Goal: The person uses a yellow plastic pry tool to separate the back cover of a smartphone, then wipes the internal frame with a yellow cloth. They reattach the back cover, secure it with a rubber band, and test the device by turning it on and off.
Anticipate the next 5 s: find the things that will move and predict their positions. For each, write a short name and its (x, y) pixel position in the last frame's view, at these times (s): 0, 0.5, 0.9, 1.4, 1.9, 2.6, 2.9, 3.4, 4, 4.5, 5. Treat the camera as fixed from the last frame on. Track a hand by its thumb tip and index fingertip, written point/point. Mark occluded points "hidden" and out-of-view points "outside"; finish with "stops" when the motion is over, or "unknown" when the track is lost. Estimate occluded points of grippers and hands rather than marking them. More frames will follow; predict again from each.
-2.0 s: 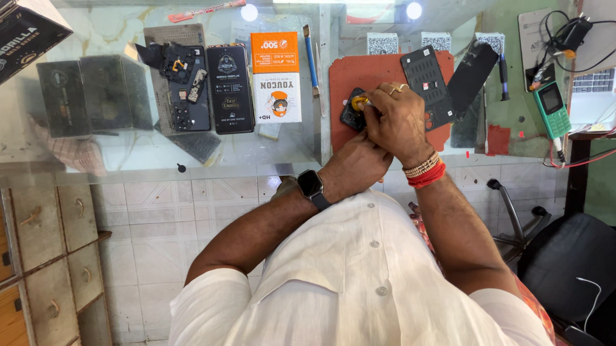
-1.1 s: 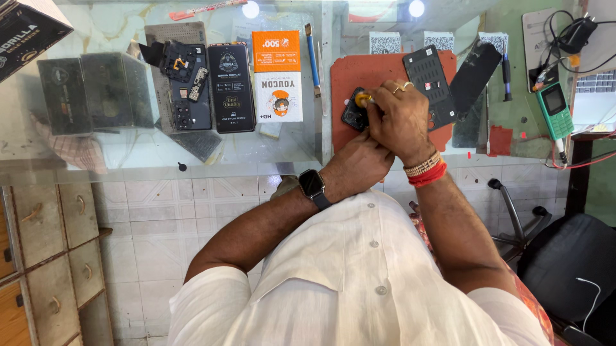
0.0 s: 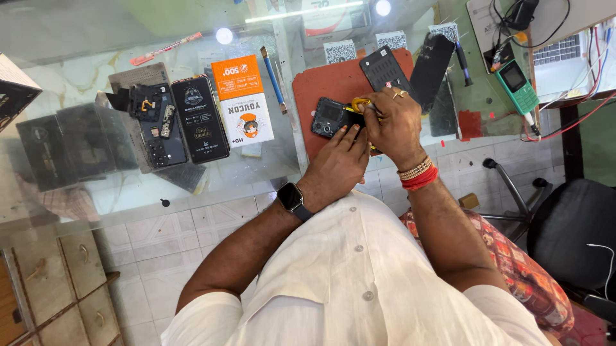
yellow glue tube: (361, 104) (342, 100) (392, 105) (424, 122) (409, 137) (403, 133) (403, 128) (461, 95) (472, 74) stops
left hand: (361, 181)/(367, 142) (361, 179)/(366, 145) (362, 183)/(367, 142) (357, 155)/(362, 117) (342, 144)/(358, 108) (345, 144)/(360, 112) (345, 144)/(361, 111) (364, 152)/(372, 123) (376, 59)/(370, 43) (391, 52)/(383, 37) (396, 59)/(387, 38)
right hand: (367, 105)/(364, 101) (347, 101)/(347, 95) (397, 107)/(397, 102) (420, 123)/(422, 120) (413, 135)/(410, 132) (412, 133)/(406, 128) (410, 128)/(405, 124) (458, 92)/(465, 85) (470, 69)/(495, 63) (390, 84)/(389, 76) (396, 83)/(399, 79)

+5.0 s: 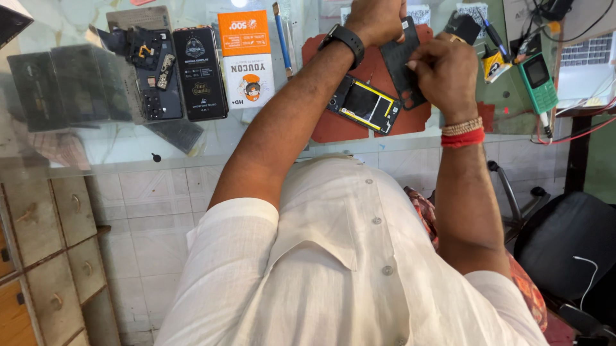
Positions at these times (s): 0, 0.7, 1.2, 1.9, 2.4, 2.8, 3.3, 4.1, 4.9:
teal phone back cover with black inner side: (406, 65) (329, 35) (363, 70) (367, 127) (392, 87) (405, 88) (363, 99) stops
left hand: (416, 36)/(410, 11) (298, 15)/outside (335, 50)/(334, 35) (334, 97)/(347, 77) (374, 108)/(368, 98) (355, 97)/(356, 88) (309, 102)/(316, 48) (319, 102)/(341, 53) (323, 100)/(344, 55)
right hand: (412, 63)/(417, 58) (406, 60)/(411, 55) (417, 72)/(410, 64) (390, 153)/(408, 93) (379, 125)/(411, 92) (394, 126)/(418, 88) (372, 132)/(364, 104) (369, 131)/(359, 105) (364, 134)/(363, 104)

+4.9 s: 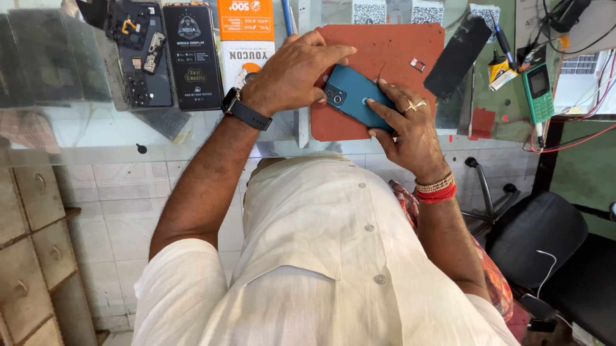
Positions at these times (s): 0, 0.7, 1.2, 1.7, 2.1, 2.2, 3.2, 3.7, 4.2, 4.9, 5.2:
smartphone: (364, 100) (358, 99) (360, 96) (371, 103) (383, 105) (384, 105) (380, 111) (369, 120) (362, 111) (339, 72) (345, 74)
teal phone back cover with black inner side: (364, 99) (363, 97) (362, 98) (367, 105) (370, 108) (370, 107) (363, 106) (357, 111) hidden hidden hidden
left hand: (324, 95)/(351, 50) (330, 93)/(353, 57) (332, 98)/(360, 62) (334, 104)/(361, 71) (335, 102)/(363, 68) (332, 101)/(363, 68) (332, 94)/(354, 52) (332, 111)/(344, 80) (328, 134)/(339, 106) (330, 105)/(324, 70) (340, 114)/(332, 72)
right hand: (366, 134)/(368, 103) (349, 110)/(341, 98) (347, 112)/(371, 67) (364, 123)/(390, 88) (371, 135)/(405, 103) (370, 135)/(405, 103) (383, 132)/(392, 92) (370, 124)/(377, 120) (413, 100)/(410, 92) (409, 64)/(416, 59) (410, 66)/(417, 62)

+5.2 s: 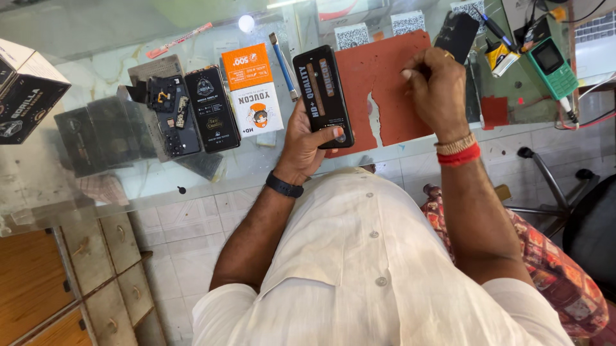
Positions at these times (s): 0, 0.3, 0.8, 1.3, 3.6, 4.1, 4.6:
smartphone: (322, 98) (324, 96) (323, 97) (330, 99) (338, 113) (349, 110) (325, 100)
small SIM tray: (408, 73) (360, 124) (356, 128) (357, 134) hidden hidden hidden
left hand: (342, 130)/(328, 95) (344, 127)/(328, 89) (344, 126)/(326, 91) (347, 130)/(328, 89) (355, 131)/(339, 108) (364, 127)/(348, 102) (341, 121)/(326, 92)
right hand: (405, 73)/(410, 68) (365, 123)/(364, 122) (360, 125)/(361, 125) (357, 132)/(360, 130) unknown

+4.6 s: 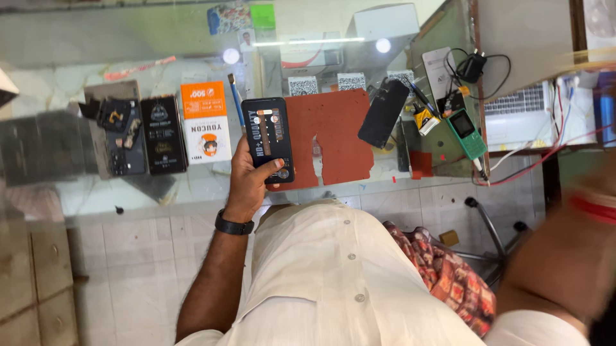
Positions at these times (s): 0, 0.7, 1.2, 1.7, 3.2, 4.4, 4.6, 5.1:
smartphone: (269, 140) (269, 130) (299, 134) (304, 135) (305, 172) (294, 132) (292, 118) (315, 112)
single tan rubber band: hidden hidden hidden hidden (330, 161) (336, 134) (335, 128) (320, 102)
left hand: (281, 160)/(270, 133) (271, 141)/(272, 119) (297, 142)/(303, 124) (301, 145)/(311, 131) (303, 177)/(316, 160) (290, 131)/(288, 97) (289, 116)/(281, 84) (317, 117)/(305, 93)

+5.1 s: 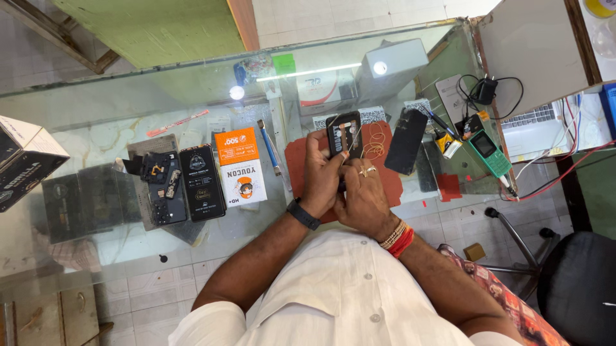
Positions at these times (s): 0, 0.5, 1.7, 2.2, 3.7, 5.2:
smartphone: (345, 149) (346, 165) (343, 183) (346, 186) (349, 194) (322, 192)
single tan rubber band: (350, 140) (352, 154) (348, 147) hidden hidden hidden
left hand: (345, 152)/(332, 131) (345, 159)/(349, 125) (336, 168)/(363, 166) (349, 182)/(365, 163) (351, 192)/(363, 160) (324, 183)/(327, 165)
right hand: (338, 191)/(339, 171) (351, 202)/(360, 188) (368, 138)/(361, 146) (360, 135)/(361, 141) (385, 186)/(375, 179) (434, 181)/(422, 180)

